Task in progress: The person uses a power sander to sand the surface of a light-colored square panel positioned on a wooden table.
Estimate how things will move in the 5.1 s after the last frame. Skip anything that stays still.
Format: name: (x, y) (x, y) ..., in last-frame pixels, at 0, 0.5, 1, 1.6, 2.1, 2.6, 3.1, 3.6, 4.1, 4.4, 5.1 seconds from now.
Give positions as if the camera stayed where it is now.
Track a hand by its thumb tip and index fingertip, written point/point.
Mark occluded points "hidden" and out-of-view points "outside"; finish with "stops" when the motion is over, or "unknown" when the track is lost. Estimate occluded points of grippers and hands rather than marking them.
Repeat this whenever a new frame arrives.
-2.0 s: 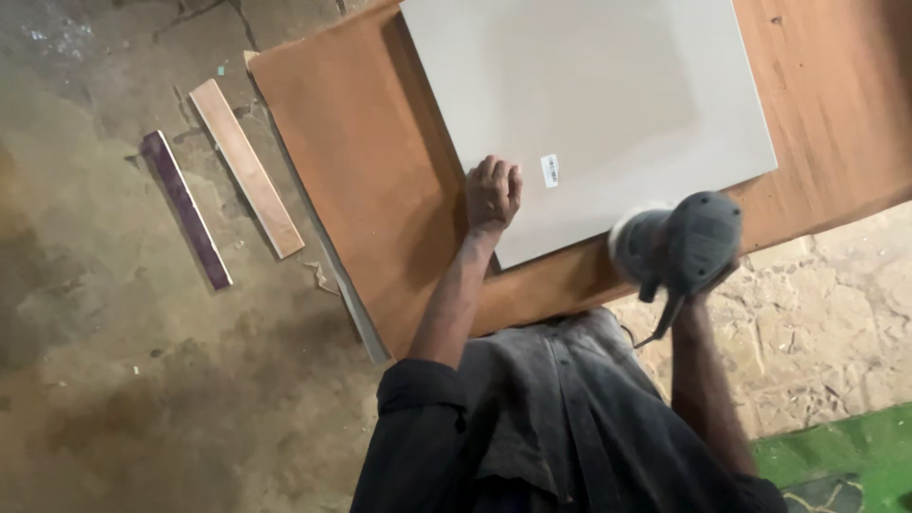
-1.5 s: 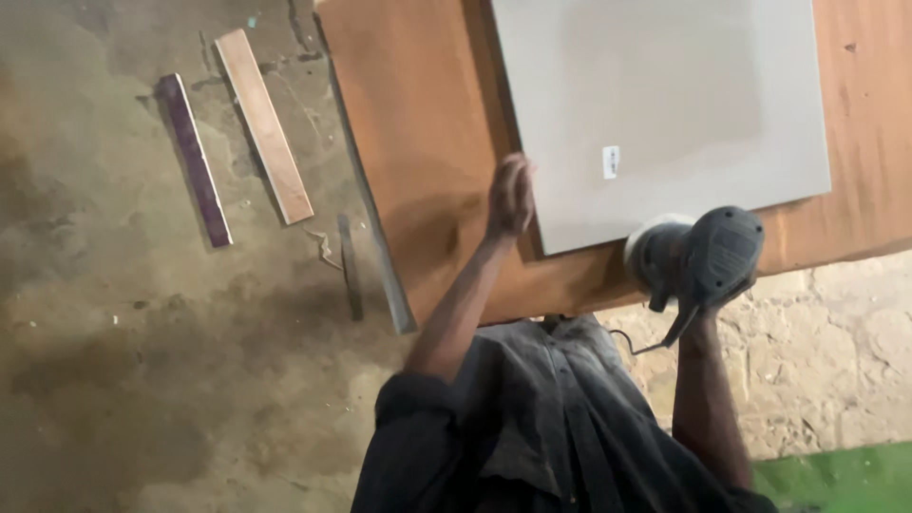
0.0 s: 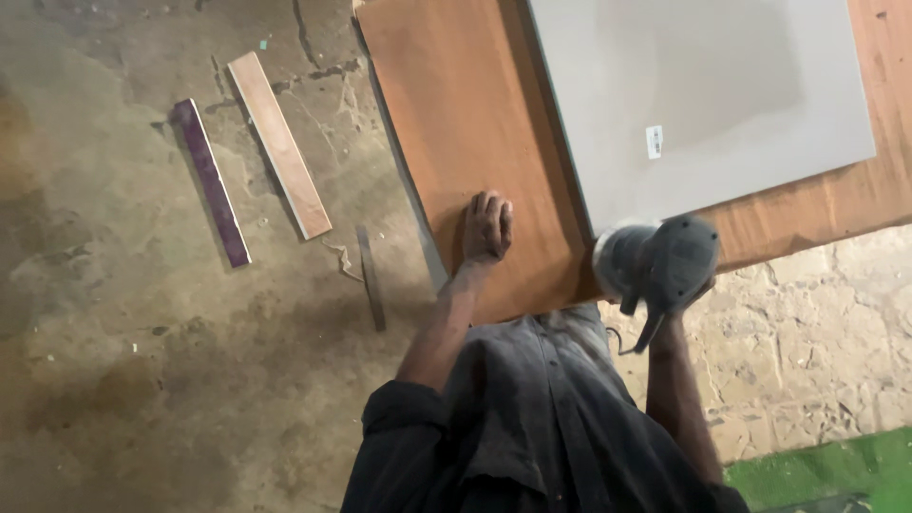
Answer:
dark grey electric orbital sander: (658, 262) (669, 281) (666, 260) (672, 259) (677, 262) (699, 265) (716, 257) (740, 236) (833, 219) (821, 222) (714, 246)
right hand: (649, 251)/(672, 233) (662, 271)/(685, 253) (656, 255)/(678, 234) (663, 256)/(685, 234) (661, 260)/(690, 238) (696, 268)/(724, 247) (711, 251)/(734, 229) (732, 232)/(753, 207) (847, 206)/(873, 187) (836, 209)/(861, 190) (739, 242)/(755, 221)

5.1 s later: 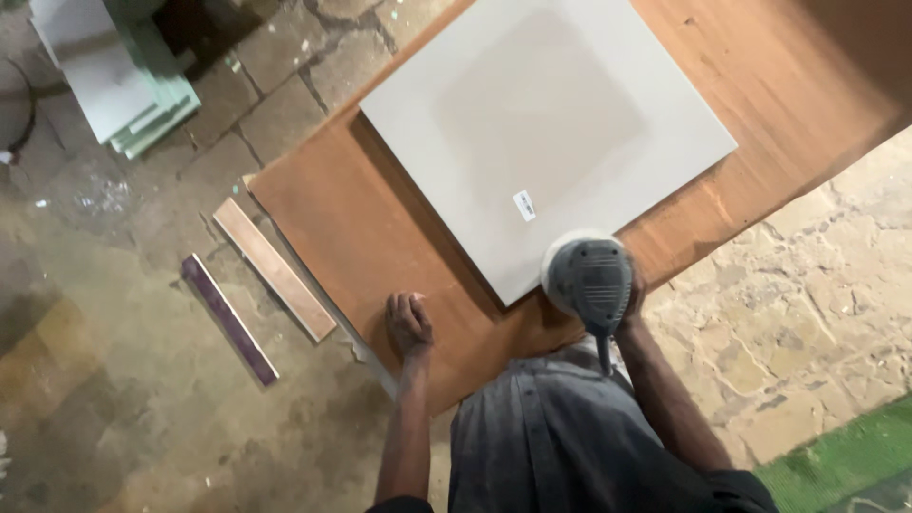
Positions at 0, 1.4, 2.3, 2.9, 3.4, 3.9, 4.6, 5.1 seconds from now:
dark grey electric orbital sander: (589, 278) (695, 223) (701, 286) (621, 246) (599, 249) (651, 199) (671, 160) (570, 224)
left hand: (413, 297)/(418, 300) (415, 298)/(420, 302) (415, 299)/(415, 301) (502, 258)/(487, 236) (642, 272)/(644, 225) (700, 221)/(721, 170) (721, 182)/(749, 131) (597, 250)/(620, 199)
right hand: (604, 270)/(616, 244) (724, 205)/(729, 187) (729, 277)/(741, 249) (643, 241)/(643, 213) (575, 253)/(585, 234) (650, 202)/(648, 185) (676, 188)/(663, 170) (587, 235)/(585, 215)

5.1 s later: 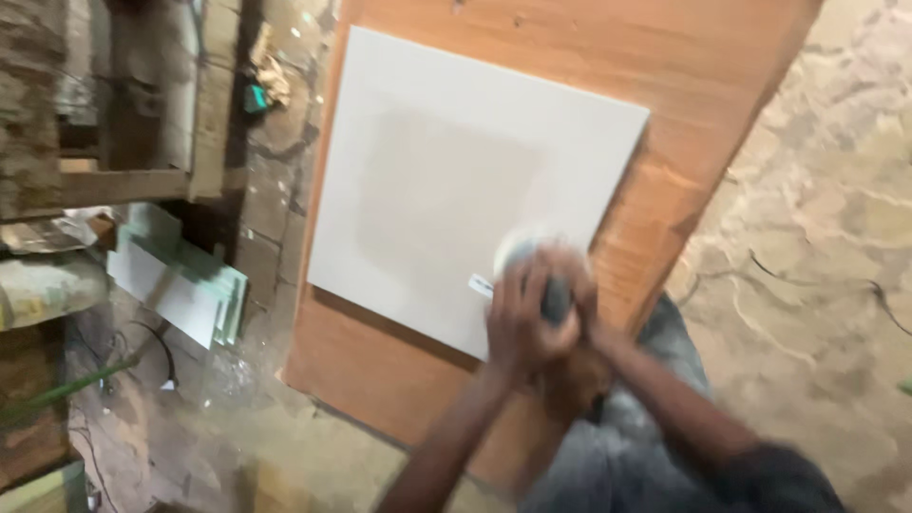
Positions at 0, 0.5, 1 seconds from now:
dark grey electric orbital sander: (543, 282) (586, 198) (545, 255)
left hand: (570, 313)/(547, 259) (628, 219)/(608, 164) (570, 278)/(544, 225)
right hand: (580, 257)/(569, 232) (617, 174)/(597, 157) (594, 231)/(581, 210)

